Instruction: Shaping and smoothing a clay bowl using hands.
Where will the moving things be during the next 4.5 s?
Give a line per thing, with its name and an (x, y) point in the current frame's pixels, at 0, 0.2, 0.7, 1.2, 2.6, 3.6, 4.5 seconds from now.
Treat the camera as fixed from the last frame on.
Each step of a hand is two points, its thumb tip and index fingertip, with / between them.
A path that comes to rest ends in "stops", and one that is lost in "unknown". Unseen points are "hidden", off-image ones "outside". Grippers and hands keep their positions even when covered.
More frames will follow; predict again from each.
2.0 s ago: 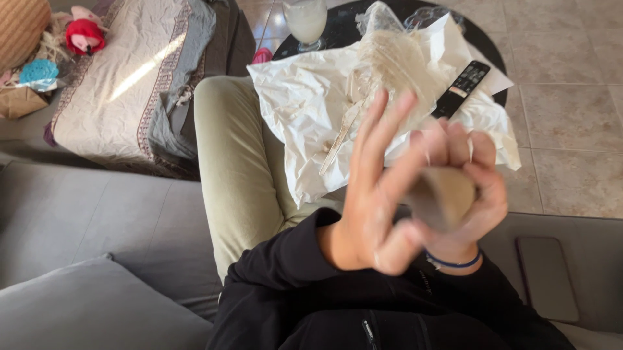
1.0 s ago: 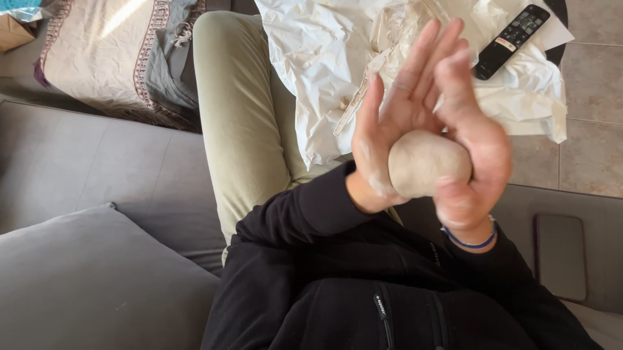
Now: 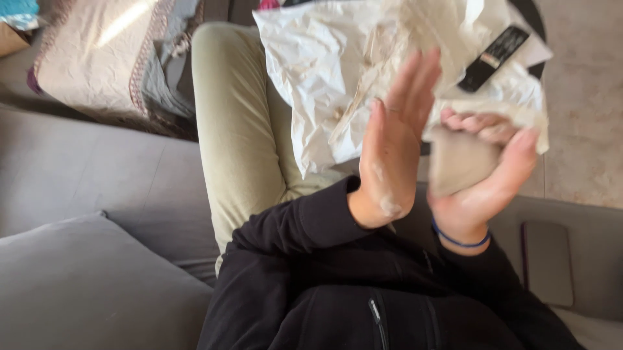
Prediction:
small beige clay bowl: (461, 162) (422, 171) (424, 151) (439, 169) (374, 124) (454, 105) (451, 122)
left hand: (374, 102)/(418, 60) (382, 100)/(427, 60) (379, 85)/(425, 50) (423, 94)/(460, 50) (303, 74)/(348, 31) (428, 113)/(449, 61) (421, 128)/(445, 72)
right hand: (541, 131)/(490, 139) (464, 160)/(427, 152) (518, 138)/(460, 68) (464, 146)/(459, 125) (358, 171)/(396, 95) (459, 108)/(466, 67) (448, 114)/(466, 80)

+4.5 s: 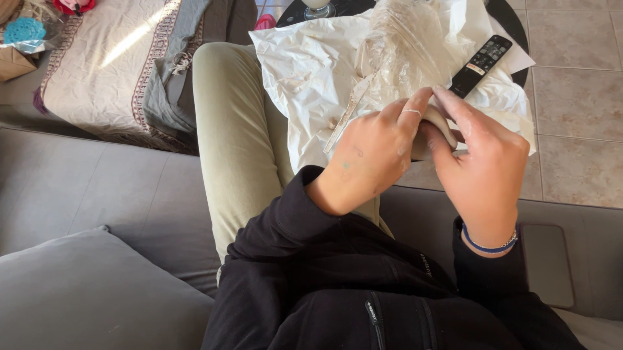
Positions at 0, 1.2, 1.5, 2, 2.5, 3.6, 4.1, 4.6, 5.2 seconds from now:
small beige clay bowl: (431, 129) (439, 157) (443, 152) (481, 200) (450, 172) (431, 162) (428, 166) (448, 189) (451, 176)
left hand: (405, 135)/(423, 82) (455, 153)/(461, 102) (464, 167)/(450, 68) (478, 190)/(507, 161) (462, 172)/(457, 120) (458, 167)/(433, 108) (457, 169)/(428, 114) (459, 221)/(470, 150) (471, 206)/(463, 136)
right hand: (427, 122)/(440, 89) (448, 174)/(465, 106) (457, 165)/(494, 92) (483, 177)/(474, 131) (513, 201)/(554, 86) (561, 232)/(450, 170) (443, 241)/(418, 169) (613, 233)/(486, 173) (580, 260)/(458, 184)

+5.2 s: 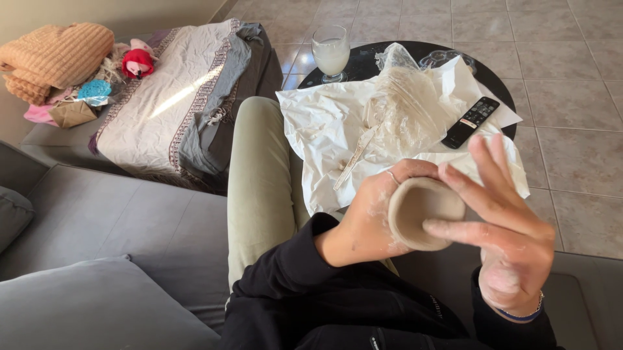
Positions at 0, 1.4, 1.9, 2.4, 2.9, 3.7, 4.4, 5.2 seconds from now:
small beige clay bowl: (426, 213) (372, 239) (398, 218) (412, 204) (419, 206) (429, 232) (439, 224) (447, 260)
left hand: (448, 241)/(437, 181) (360, 238)/(371, 215) (416, 232)/(418, 182) (437, 222)/(425, 165) (441, 222)/(423, 168) (433, 270)/(448, 213) (446, 261)/(457, 201) (441, 279)/(452, 243)
right hand: (515, 275)/(434, 221) (520, 260)/(410, 238) (500, 307)/(409, 215) (543, 284)/(451, 203) (478, 276)/(420, 195) (511, 263)/(431, 206) (482, 239)/(468, 200) (432, 264)/(428, 243)

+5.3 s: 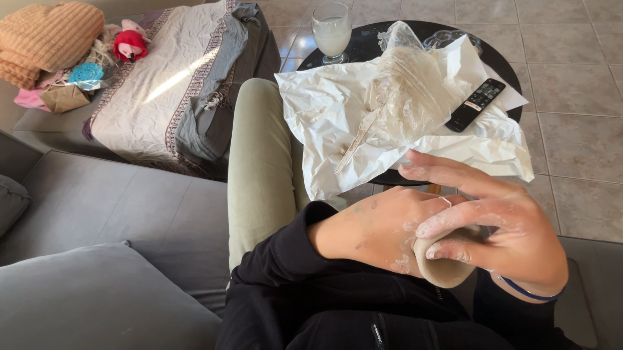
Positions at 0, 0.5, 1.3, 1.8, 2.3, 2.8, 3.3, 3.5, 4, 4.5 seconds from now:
small beige clay bowl: (447, 255) (447, 254) (450, 235) (444, 216) (435, 202) (410, 183) (405, 158) (414, 160) (407, 164) (422, 185)
left hand: (437, 272)/(452, 240) (438, 273)/(457, 224) (445, 252)/(463, 197) (452, 219)/(454, 166) (440, 188)/(438, 158) (414, 160)/(398, 142) (432, 166)/(395, 116) (427, 162)/(402, 120) (419, 164)/(392, 120) (435, 186)/(421, 136)
right hand: (431, 257)/(427, 236) (440, 241)/(442, 221) (463, 211)/(469, 194) (472, 190)/(477, 177) (465, 178)/(464, 173) (431, 183)/(434, 177) (391, 201)/(410, 156) (392, 189)/(407, 166) (390, 196)/(399, 184) (414, 214)/(418, 219)

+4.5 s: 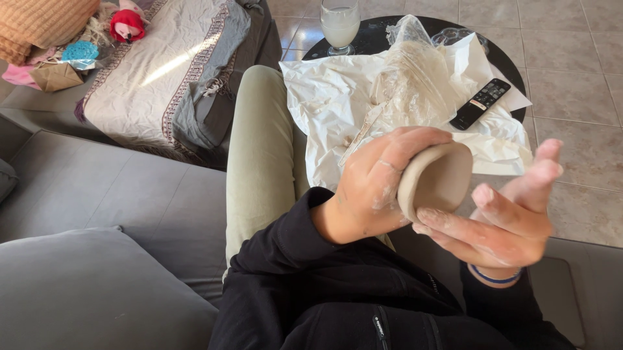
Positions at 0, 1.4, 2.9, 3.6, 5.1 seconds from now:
small beige clay bowl: (435, 183) (451, 208) (442, 231) (445, 237) (445, 253)
left hand: (448, 184)/(441, 133) (458, 246)/(476, 191) (438, 282)/(475, 226) (434, 285)/(478, 237) (428, 292)/(475, 244)
right hand: (422, 212)/(428, 217) (469, 248)/(475, 232) (480, 259)/(488, 248) (489, 273)/(488, 248) (492, 267)/(488, 240)

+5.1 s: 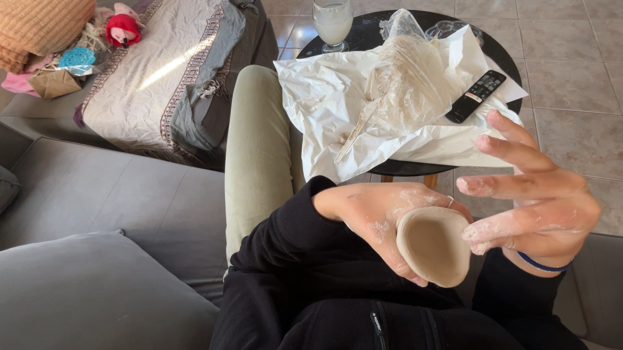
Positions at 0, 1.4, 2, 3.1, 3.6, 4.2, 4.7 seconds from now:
small beige clay bowl: (434, 246) (441, 177) (438, 169) (436, 180) (440, 195) (436, 219) (430, 232)
left hand: (419, 285)/(465, 237) (454, 199)/(449, 136) (446, 182)/(440, 124) (449, 199)/(443, 146) (454, 225)/(455, 165) (443, 266)/(462, 199) (429, 282)/(459, 210)
right hand: (479, 259)/(474, 232) (435, 205)/(456, 187) (409, 195)/(431, 170) (413, 220)/(422, 203) (422, 242)/(427, 226) (441, 266)/(445, 250) (447, 274)/(452, 261)

